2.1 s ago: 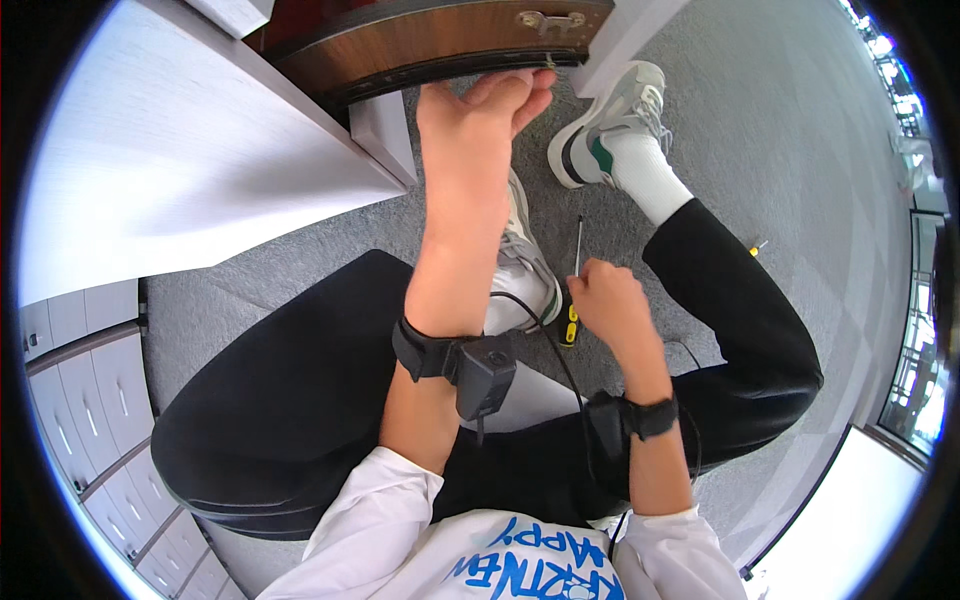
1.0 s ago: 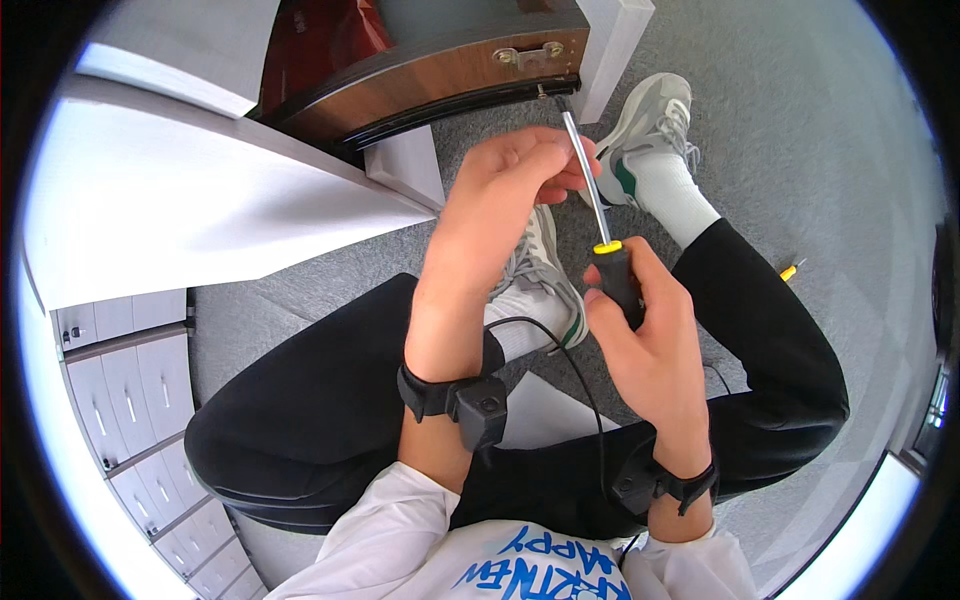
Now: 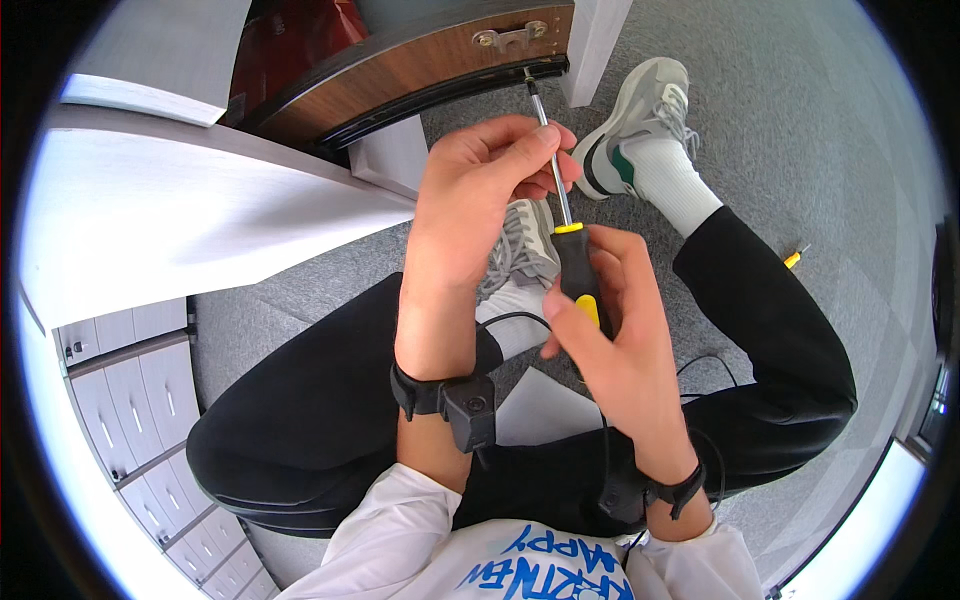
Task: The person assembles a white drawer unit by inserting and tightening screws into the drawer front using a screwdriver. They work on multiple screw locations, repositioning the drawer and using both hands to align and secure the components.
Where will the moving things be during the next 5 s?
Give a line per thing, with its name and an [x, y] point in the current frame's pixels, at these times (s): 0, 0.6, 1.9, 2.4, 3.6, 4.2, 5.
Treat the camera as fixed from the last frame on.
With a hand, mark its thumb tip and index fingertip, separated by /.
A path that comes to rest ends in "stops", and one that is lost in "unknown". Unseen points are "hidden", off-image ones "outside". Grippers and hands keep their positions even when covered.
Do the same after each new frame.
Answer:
black and yellow screwdriver: [569, 229] [573, 228] [593, 201] [605, 194] [583, 188] [576, 206] [557, 228]
white-fronted wooden drawer: [423, 57] [423, 57] [423, 57] [423, 57] outside outside [406, 3]
small metal screw: [528, 73] [530, 65] [529, 44] [526, 39] [510, 38] [507, 51] [511, 81]
left hand: [548, 125]/[568, 142] [556, 131]/[579, 133] [594, 196]/[612, 179] [576, 139]/[569, 143] [456, 47]/outside [450, 57]/[431, 2] [454, 80]/[440, 18]
right hand: [547, 305]/[574, 241] [591, 338]/[566, 300] [665, 279]/[579, 274] [596, 295]/[655, 256] [569, 262]/[610, 254] [562, 282]/[616, 245] [565, 287]/[584, 240]

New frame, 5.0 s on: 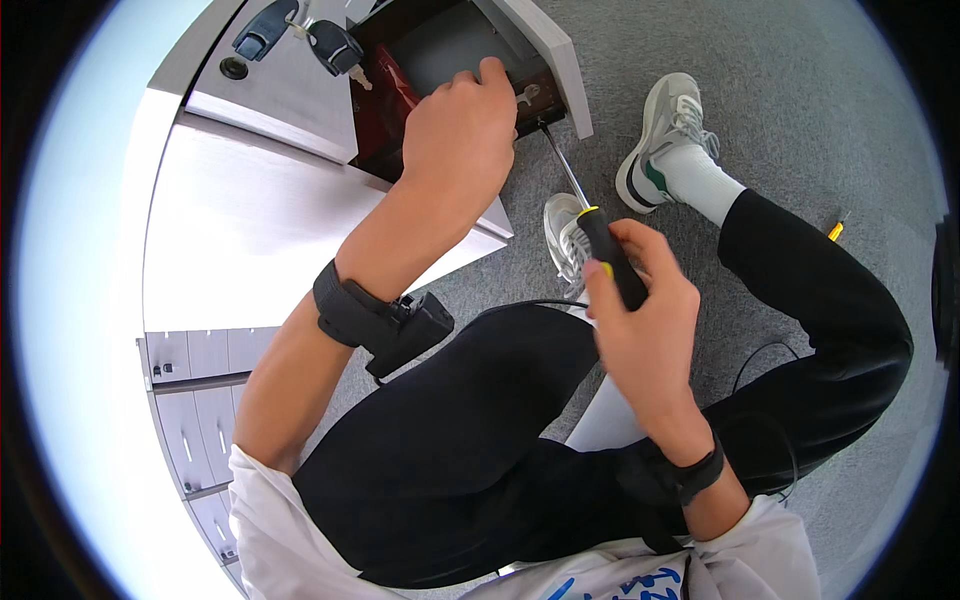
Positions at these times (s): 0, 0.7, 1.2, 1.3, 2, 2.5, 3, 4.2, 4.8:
black and yellow screwdriver: [593, 219] [591, 230] [595, 227] [594, 230] [603, 230] [592, 238] [591, 242] [592, 240] [604, 240]
right hand: [606, 261]/[615, 225] [598, 286]/[616, 222] [590, 285]/[626, 244] [584, 295]/[622, 247] [603, 297]/[625, 237] [615, 259]/[583, 261] [580, 325]/[616, 249] [590, 294]/[608, 268] [596, 308]/[631, 259]

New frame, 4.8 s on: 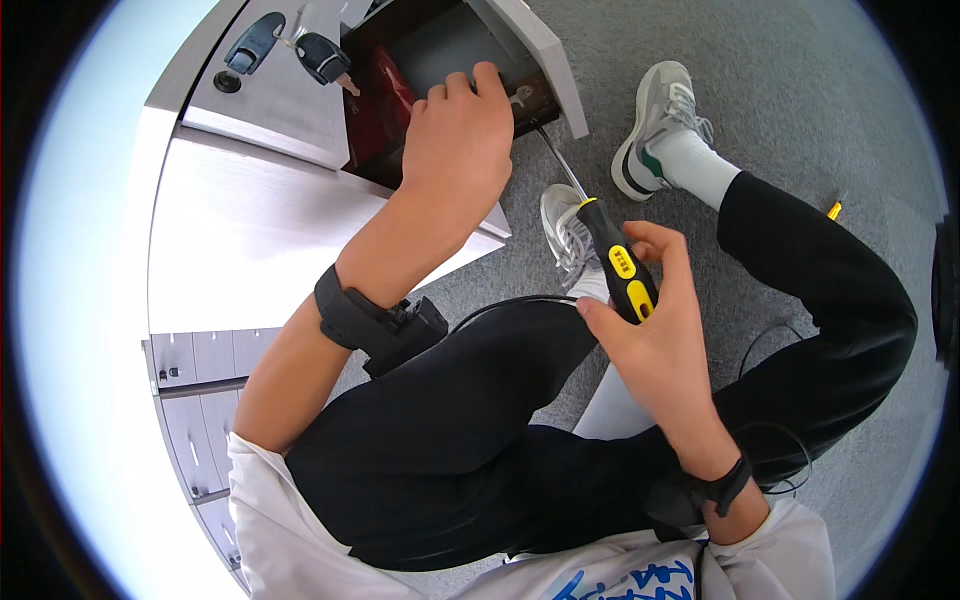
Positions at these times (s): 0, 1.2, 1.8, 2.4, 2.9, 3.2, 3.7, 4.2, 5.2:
small metal screw: [537, 124] [543, 135] stops
right hand: [594, 289]/[626, 238] [593, 278]/[613, 228] [587, 296]/[618, 236] [580, 284]/[604, 236] [579, 283]/[598, 246] [574, 295]/[596, 247] [582, 272]/[612, 227] [580, 265]/[607, 232] [583, 256]/[587, 240]

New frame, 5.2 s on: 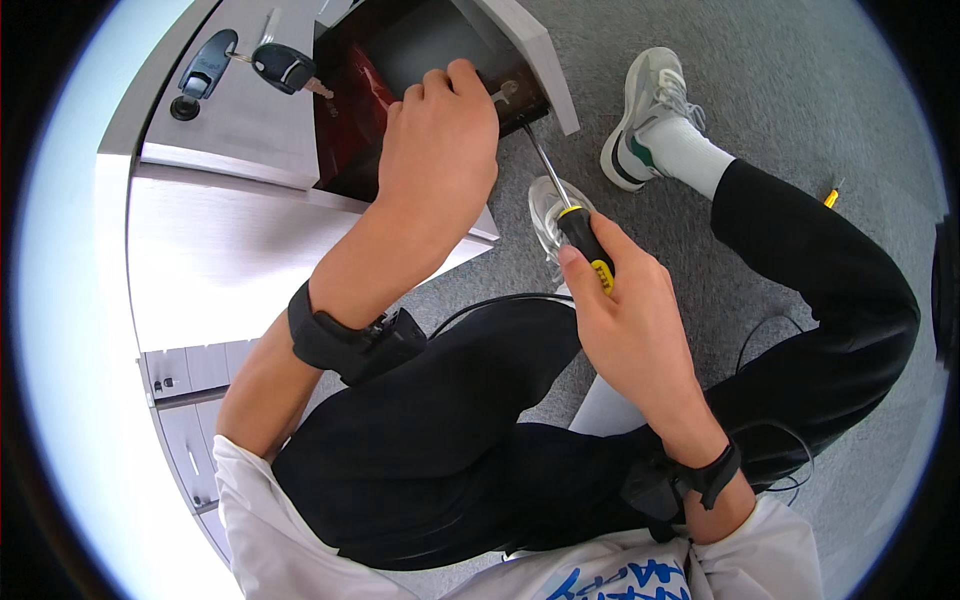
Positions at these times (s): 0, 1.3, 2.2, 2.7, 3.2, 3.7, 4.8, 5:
black and yellow screwdriver: [576, 223] [755, 306] [930, 289] hidden hidden hidden [770, 458] [770, 458]
white-fronted wooden drawer: [427, 85] [450, 64] [440, 75] [435, 91] [401, 153] [374, 211] stops
white drawer cabinet: [255, 225] [255, 225] [255, 225] [255, 225] [255, 225] [249, 174] [225, 181] [216, 182]
left hand: [479, 126]/[459, 84] [520, 141]/[483, 100] [523, 128]/[507, 117] [461, 190]/[440, 168] [224, 257]/[183, 219] [101, 248]/[134, 205] [115, 316]/[109, 294] [166, 244]/[127, 233]
right hand: [568, 256]/[573, 238] [759, 373]/[754, 310] [902, 264]/[904, 233] [829, 291]/[825, 283] outside outside/[323, 6] outside outside

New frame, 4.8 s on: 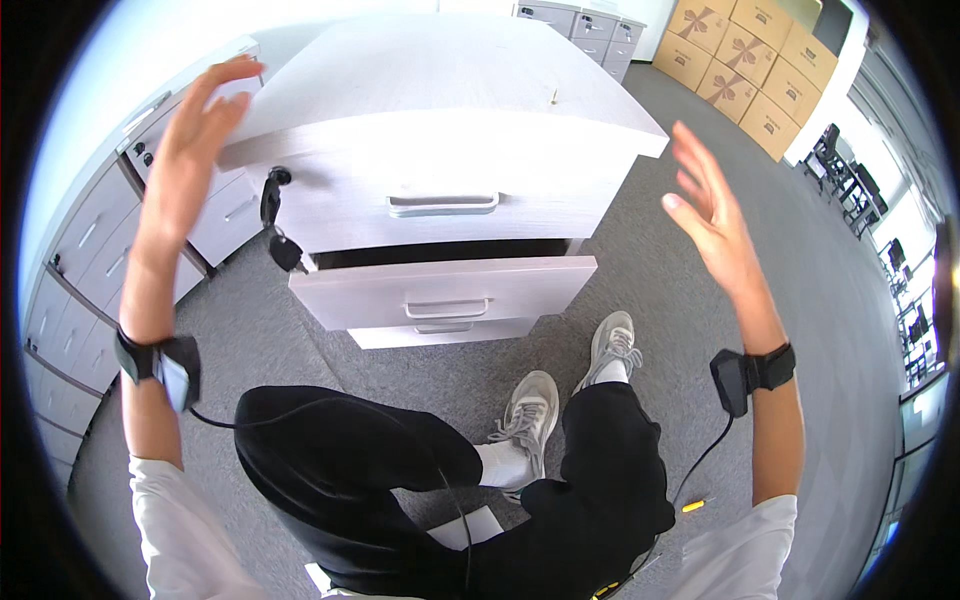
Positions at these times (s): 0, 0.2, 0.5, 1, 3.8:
white drawer cabinet: [442, 187] [437, 178] [434, 177] [446, 190] [531, 321]
left hand: [242, 100]/[255, 69] [359, 150]/[352, 86] [334, 158]/[342, 78] [337, 173]/[308, 100] [489, 370]/[473, 330]
right hand: [668, 191]/[676, 134] [641, 158]/[635, 107] [642, 164]/[634, 122] [534, 218]/[533, 159] [682, 595]/[683, 588]

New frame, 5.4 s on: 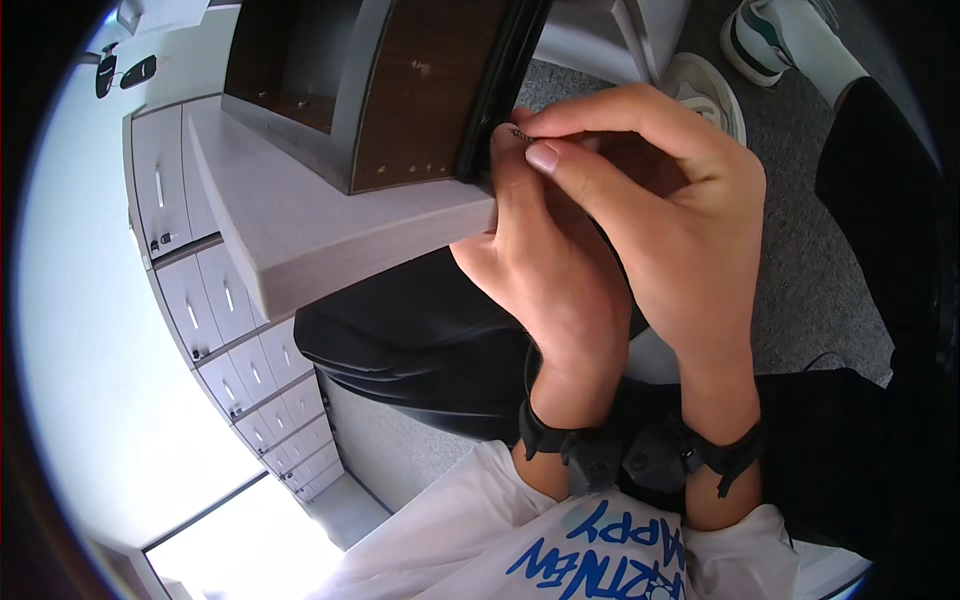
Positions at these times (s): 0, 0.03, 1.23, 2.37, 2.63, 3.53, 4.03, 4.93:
white-fronted wooden drawer: [367, 112] [368, 113] [365, 126] [369, 131] [368, 131] [365, 136] [371, 111] [363, 92]
small metal screw: [521, 135] [521, 134] [499, 132] [500, 132] [499, 137] [493, 137] [506, 125] [483, 137]
left hand: [528, 139]/[535, 122] [532, 137]/[540, 120] [518, 154]/[534, 130] [518, 159]/[540, 132] [528, 227]/[515, 175] [521, 167]/[538, 152] [402, 307]/[333, 256] [371, 171]/[340, 80]
right hand: [551, 148]/[536, 122] [551, 147]/[536, 122] [540, 130]/[524, 112] [522, 138]/[517, 122] [526, 152]/[519, 135] [514, 144]/[509, 124] [535, 132]/[529, 115] [513, 141]/[499, 125]

